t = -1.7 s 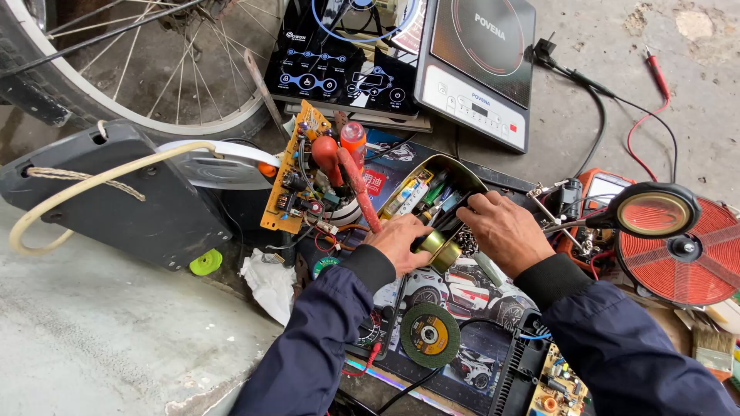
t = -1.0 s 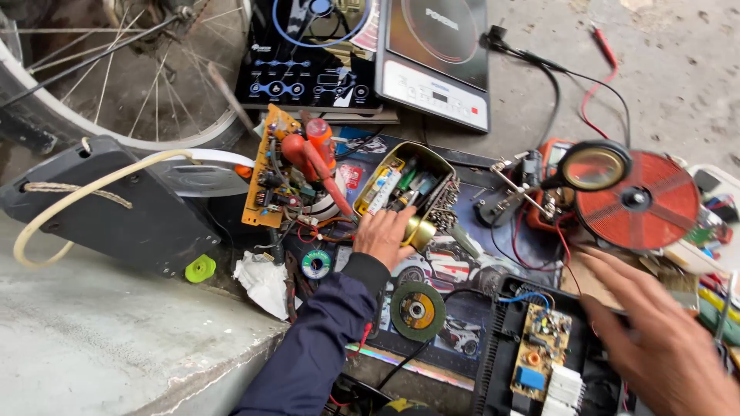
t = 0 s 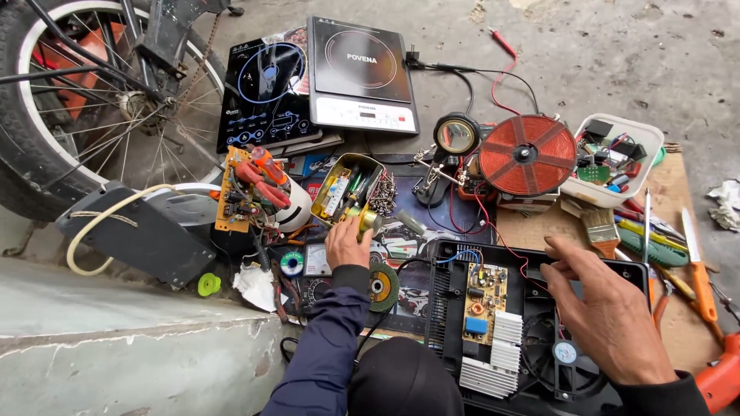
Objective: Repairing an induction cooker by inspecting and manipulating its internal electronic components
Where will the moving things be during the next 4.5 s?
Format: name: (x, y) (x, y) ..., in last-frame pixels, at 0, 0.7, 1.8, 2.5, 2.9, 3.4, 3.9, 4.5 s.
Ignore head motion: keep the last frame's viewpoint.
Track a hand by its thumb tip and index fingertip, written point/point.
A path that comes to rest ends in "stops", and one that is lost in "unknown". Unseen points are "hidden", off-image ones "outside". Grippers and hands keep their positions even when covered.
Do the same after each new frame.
left hand: (368, 233)/(357, 218) (351, 213)/(374, 234) (387, 225)/(381, 195) (391, 203)/(370, 188) (381, 203)/(370, 188) (383, 217)/(379, 188) (390, 249)/(396, 226) (367, 222)/(365, 205)
right hand: (550, 279)/(554, 242) (550, 267)/(556, 230) (527, 272)/(531, 237) (526, 277)/(529, 234) (535, 283)/(540, 238) (535, 279)/(541, 241) (532, 281)/(537, 245) (529, 282)/(532, 249)

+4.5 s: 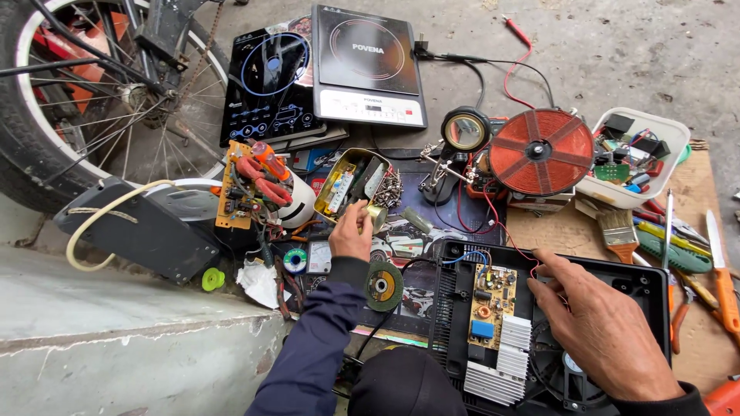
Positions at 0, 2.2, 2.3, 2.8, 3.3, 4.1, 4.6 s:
left hand: (366, 219)/(364, 203) (368, 209)/(359, 215) (367, 211)/(359, 215) (378, 214)/(377, 215) (373, 207)/(376, 209) (374, 207)/(376, 210) (369, 201)/(366, 209)
right hand: (537, 295)/(542, 258) (633, 300)/(627, 268) (633, 309)/(627, 279) (582, 343)/(574, 315) (568, 329)/(563, 304) (406, 271)/(410, 251) (426, 226)/(436, 201)

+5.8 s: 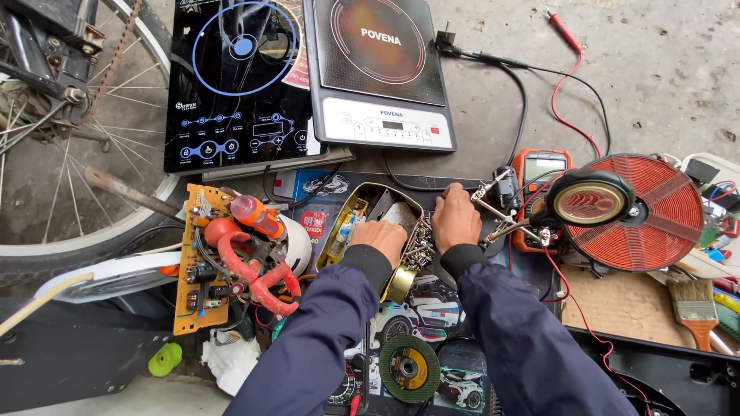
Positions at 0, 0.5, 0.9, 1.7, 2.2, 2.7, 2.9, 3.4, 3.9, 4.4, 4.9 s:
left hand: (389, 241)/(387, 249) (393, 242)/(393, 247) (374, 270)/(381, 253) (412, 286)/(409, 282) (376, 280)/(376, 257) stops
right hand: (440, 200)/(448, 199) (413, 269)/(416, 263) (409, 274)/(411, 270) (431, 284)/(425, 276) (452, 286)/(436, 276) (459, 276)/(435, 265) (458, 279)/(435, 269) (461, 271)/(436, 265) (414, 290)/(418, 272) (434, 278)/(431, 258) (444, 281)/(437, 262)

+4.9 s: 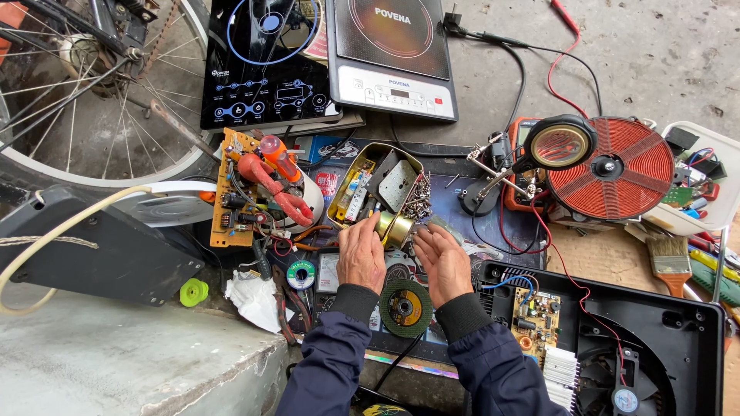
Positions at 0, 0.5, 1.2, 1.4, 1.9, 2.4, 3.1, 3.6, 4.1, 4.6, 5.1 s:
brass-coloured round magnet: (386, 225) (386, 225) (386, 225) (386, 225) (386, 225) (386, 225) (385, 227) (385, 228) (380, 222) (375, 223) (339, 239)
brass-coloured round magnet: (401, 232) (401, 232) (401, 232) (401, 232) (401, 232) (401, 232) (400, 237) (404, 240) (401, 247) (419, 236) (436, 255)
left hand: (375, 235)/(379, 214) (375, 236)/(380, 214) (373, 235)/(368, 204) (373, 235)/(370, 204) (382, 234)/(378, 225) (377, 211)/(379, 207) (377, 227)/(393, 221) (380, 236)/(392, 217) (379, 230)/(382, 205) (374, 234)/(370, 207) (344, 242)/(339, 218)
right hand: (437, 235)/(433, 223) (434, 243)/(431, 232) (403, 228)/(405, 226) (413, 222)/(411, 219) (619, 369)/(608, 345) (547, 388)/(536, 365) (383, 239)/(408, 229) (389, 244)/(408, 233) (390, 261)/(396, 244) (404, 249)/(422, 225) (435, 234)/(431, 241)

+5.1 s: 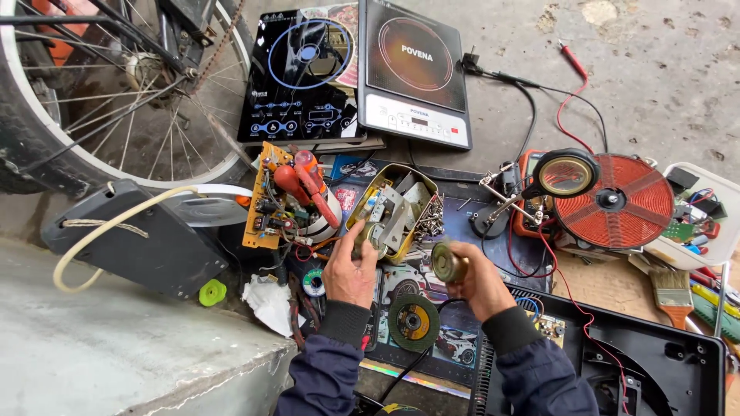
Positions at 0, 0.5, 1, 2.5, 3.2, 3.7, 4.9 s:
brass-coloured round magnet: (362, 239) (395, 297) (392, 303) (549, 415) (534, 414) outside (518, 412)
brass-coloured round magnet: (449, 262) (470, 305) (476, 319) (568, 400) hidden hidden (566, 398)
flat grey metal plates: (397, 218) (434, 278) (440, 297) (452, 275) stops
left hand: (366, 242)/(362, 221) (379, 294)/(383, 272) (395, 319)/(390, 279) outside/(542, 364) (527, 391)/(521, 365) (537, 389)/(530, 377) (501, 374)/(517, 383)
right hand: (449, 240)/(444, 248) (469, 262)/(447, 275) (452, 298)/(461, 303) outside/(589, 382) (561, 415)/(559, 402) (554, 415)/(543, 412) (601, 406)/(586, 385)

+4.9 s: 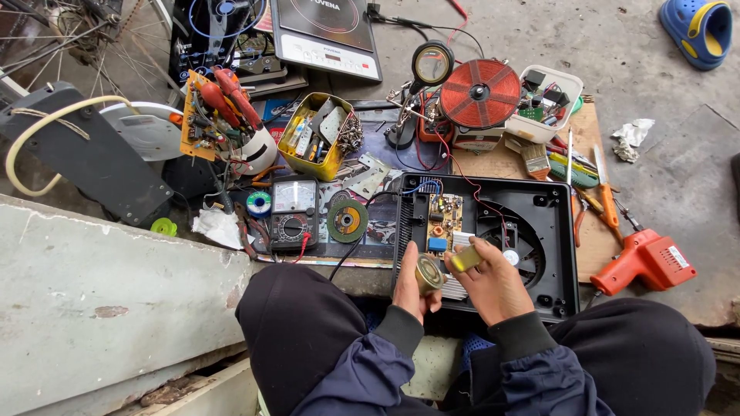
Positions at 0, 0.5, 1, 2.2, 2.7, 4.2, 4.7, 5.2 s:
brass-coloured round magnet: (429, 274) (430, 273) (429, 278) (414, 271) (400, 277) (287, 150) (291, 159) (324, 157)
brass-coloured round magnet: (465, 259) (444, 261) (440, 265) (434, 270) (416, 275) (337, 138) (367, 210) (358, 195)
left hand: (410, 242)/(430, 258) (415, 244)/(428, 257) (421, 249)/(432, 263) (425, 256)/(425, 263) (385, 248)/(412, 260) (264, 98)/(309, 125) (294, 144)/(305, 151) (329, 152)/(321, 156)
right hand: (477, 242)/(472, 237) (432, 260)/(458, 265) (431, 275)/(440, 244) (426, 297)/(435, 253) (407, 302)/(418, 253) (319, 170)/(336, 108) (360, 223)/(371, 203) (349, 204)/(365, 189)

